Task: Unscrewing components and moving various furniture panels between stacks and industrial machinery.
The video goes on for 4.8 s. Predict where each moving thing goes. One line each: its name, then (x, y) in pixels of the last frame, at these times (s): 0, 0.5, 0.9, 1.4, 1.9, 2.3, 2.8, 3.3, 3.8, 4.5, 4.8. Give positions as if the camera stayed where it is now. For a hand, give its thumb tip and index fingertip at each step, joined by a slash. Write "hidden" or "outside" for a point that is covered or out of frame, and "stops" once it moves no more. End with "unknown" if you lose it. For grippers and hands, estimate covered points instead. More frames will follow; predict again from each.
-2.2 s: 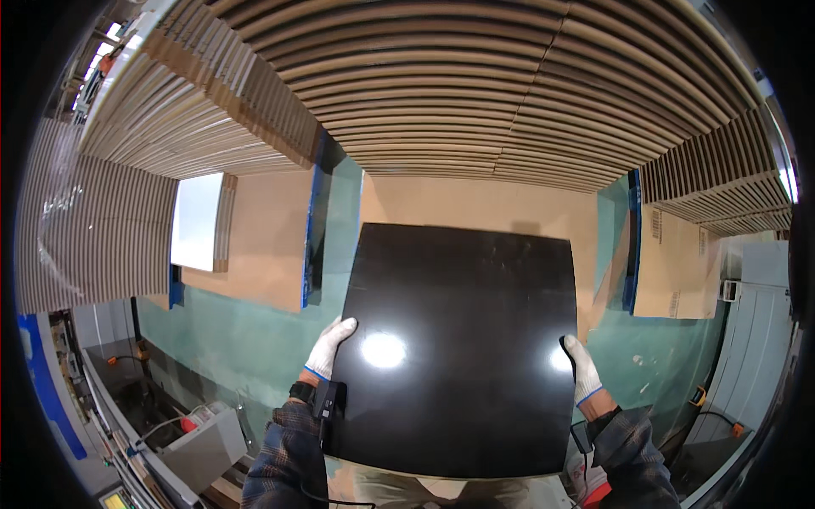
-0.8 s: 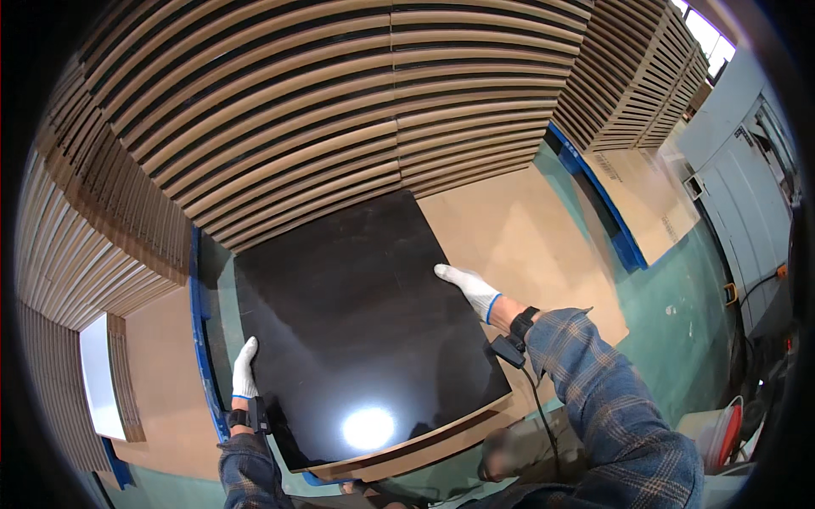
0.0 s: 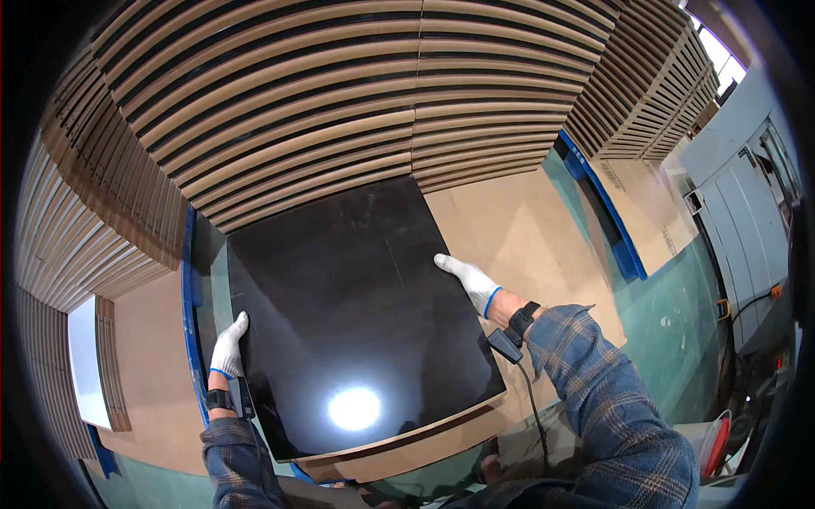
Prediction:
glossy black panel: (359, 318) (358, 316) (355, 319) (358, 310) (356, 313) (346, 311) (349, 315) (385, 324) (374, 306) (391, 311) (443, 315)
left hand: (242, 312)/(255, 320) (248, 306)/(254, 313) (222, 364)/(223, 354) (305, 440)/(282, 420) (307, 435)/(290, 425) (302, 449)/(277, 422) (301, 450)/(277, 423) (203, 379)/(210, 379) (220, 322)/(233, 337) (218, 321)/(230, 331) (197, 294)/(192, 304)
right hand: (438, 257)/(427, 270) (452, 250)/(467, 222) (556, 360)/(546, 340) (491, 384)/(484, 362) (492, 366)/(490, 357) (482, 395)/(480, 370) (481, 396)/(476, 370) (500, 339)/(499, 323) (444, 374)/(451, 338) (470, 370)/(459, 334) (537, 314)/(523, 312)

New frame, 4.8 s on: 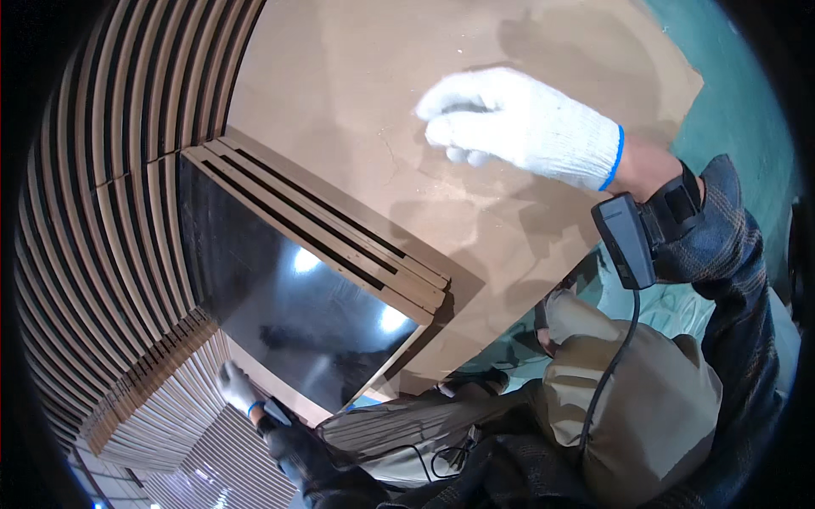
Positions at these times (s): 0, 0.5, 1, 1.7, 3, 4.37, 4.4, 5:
glossy black panel: (290, 290) (290, 290) (333, 343) (335, 329) (365, 331) (279, 290) (277, 290) (278, 281)
left hand: (225, 357)/(232, 360) (401, 356)/(406, 344) (412, 357)/(403, 343) (405, 351)/(403, 337) (387, 362)/(383, 348) (400, 365)/(407, 354) (400, 364)/(406, 353) (252, 378)/(264, 375)
right hand: (447, 142)/(439, 137) (471, 337)/(463, 340) (447, 297)/(438, 310) (447, 306)/(442, 314) (439, 315)/(433, 321) (437, 320)/(462, 343) (435, 319)/(461, 344) (339, 257)/(352, 193)

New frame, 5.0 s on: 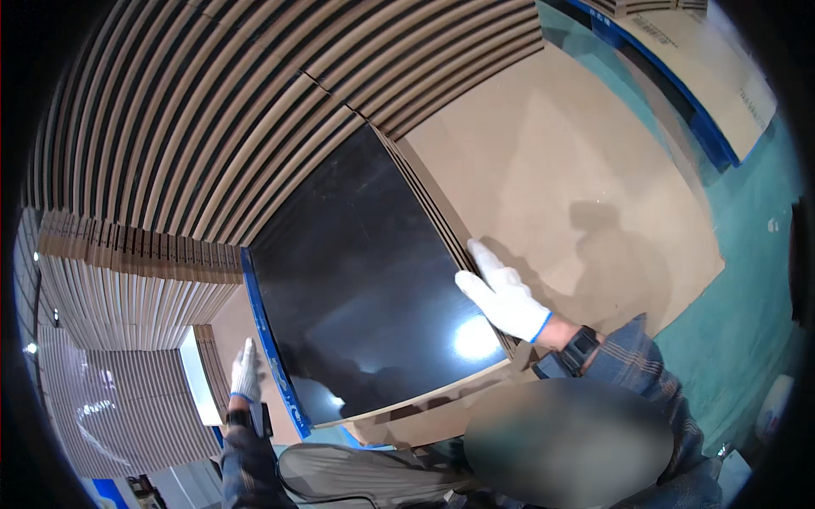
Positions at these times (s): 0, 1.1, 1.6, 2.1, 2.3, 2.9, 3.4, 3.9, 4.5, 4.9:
left hand: (248, 341)/(257, 347) outside/(326, 507) outside outside outside outside outside outside outside outside
right hand: (460, 279)/(477, 246) (396, 484)/(412, 472) outside outside outside outside outside outside outside (178, 508)/(178, 505)

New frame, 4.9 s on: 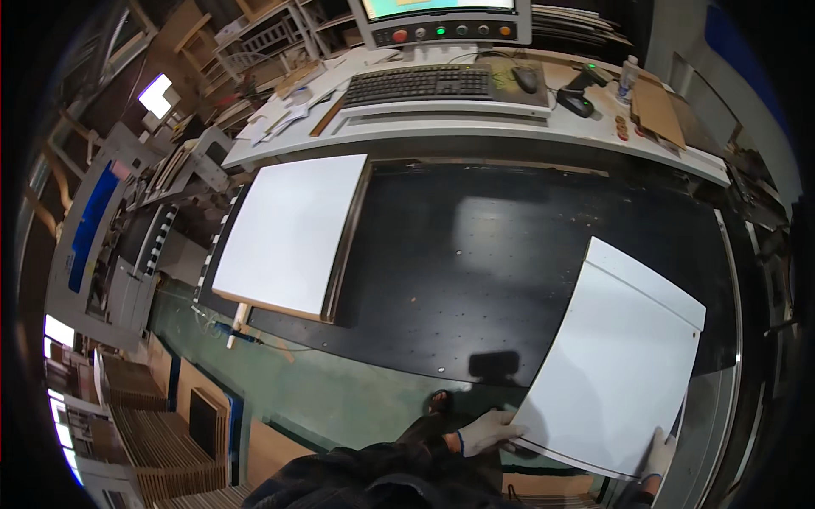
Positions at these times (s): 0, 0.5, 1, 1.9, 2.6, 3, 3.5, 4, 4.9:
white grooved panel with drilled holes: (618, 363) (463, 295) (323, 251) (292, 237) (304, 234) (303, 226) hidden hidden hidden
left hand: (527, 427)/(531, 425) (337, 374)/(352, 365) (257, 305)/(270, 308) (234, 296)/(232, 303) (237, 262)/(232, 278) (242, 246)/(239, 252) (495, 442)/(513, 427) unknown
right hand: (664, 429)/(671, 431) (567, 381)/(560, 392) (401, 283)/(406, 294) (336, 280)/(363, 280) (329, 325)/(350, 311) (329, 328)/(340, 325) (560, 506)/(577, 498) outside unknown

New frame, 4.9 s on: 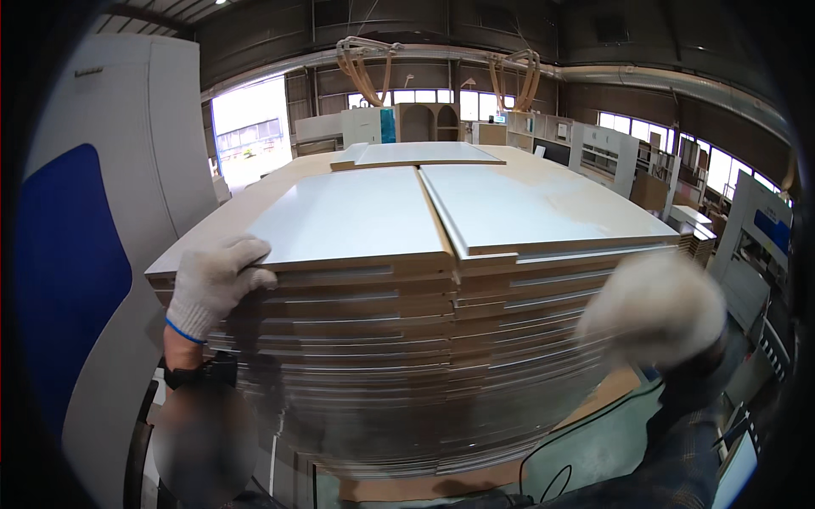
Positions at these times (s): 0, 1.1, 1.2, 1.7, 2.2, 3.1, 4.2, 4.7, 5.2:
white grooved panel: (427, 154) (345, 151) (346, 150) (328, 162) (326, 191) (447, 450) hidden hidden hidden
left hand: (266, 286)/(259, 254) (312, 300)/(286, 270) (313, 290)/(292, 262) (307, 290)/(273, 264) (259, 299)/(228, 274) unknown
right hand: (602, 364)/(586, 333) (335, 169)/(359, 158) (339, 172)/(357, 163) (345, 174)/(353, 154) (386, 222)/(387, 155) (467, 366)/(446, 350) unknown

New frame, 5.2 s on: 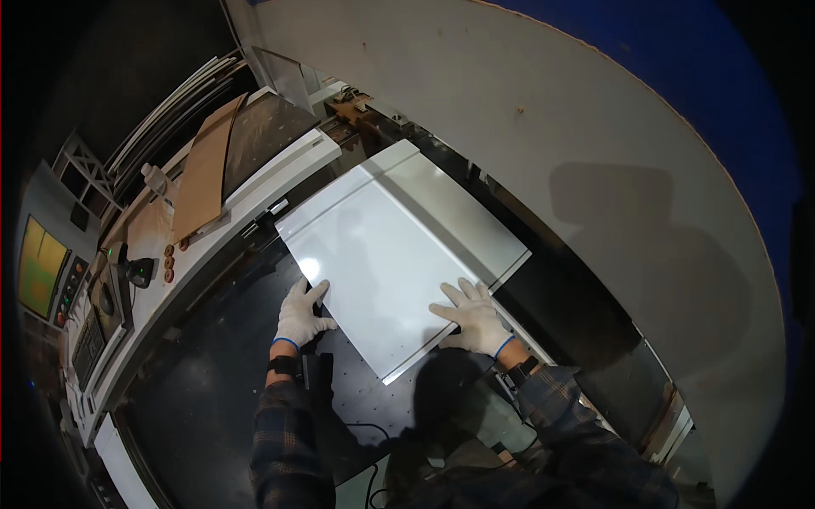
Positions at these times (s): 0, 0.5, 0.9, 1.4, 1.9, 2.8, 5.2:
white grooved panel: (397, 255) (404, 246) (407, 252) (404, 249) (396, 243) (376, 246) (376, 246)
left hand: (334, 330)/(323, 283) (341, 314)/(331, 271) (349, 324)/(340, 281) (357, 327)/(345, 287) (361, 330)/(351, 291) (307, 505)/(305, 497) outside
right hand: (445, 344)/(434, 309) (455, 330)/(443, 295) (447, 322)/(445, 283) (455, 325)/(455, 289) (459, 328)/(458, 291) (340, 427)/(330, 417) outside

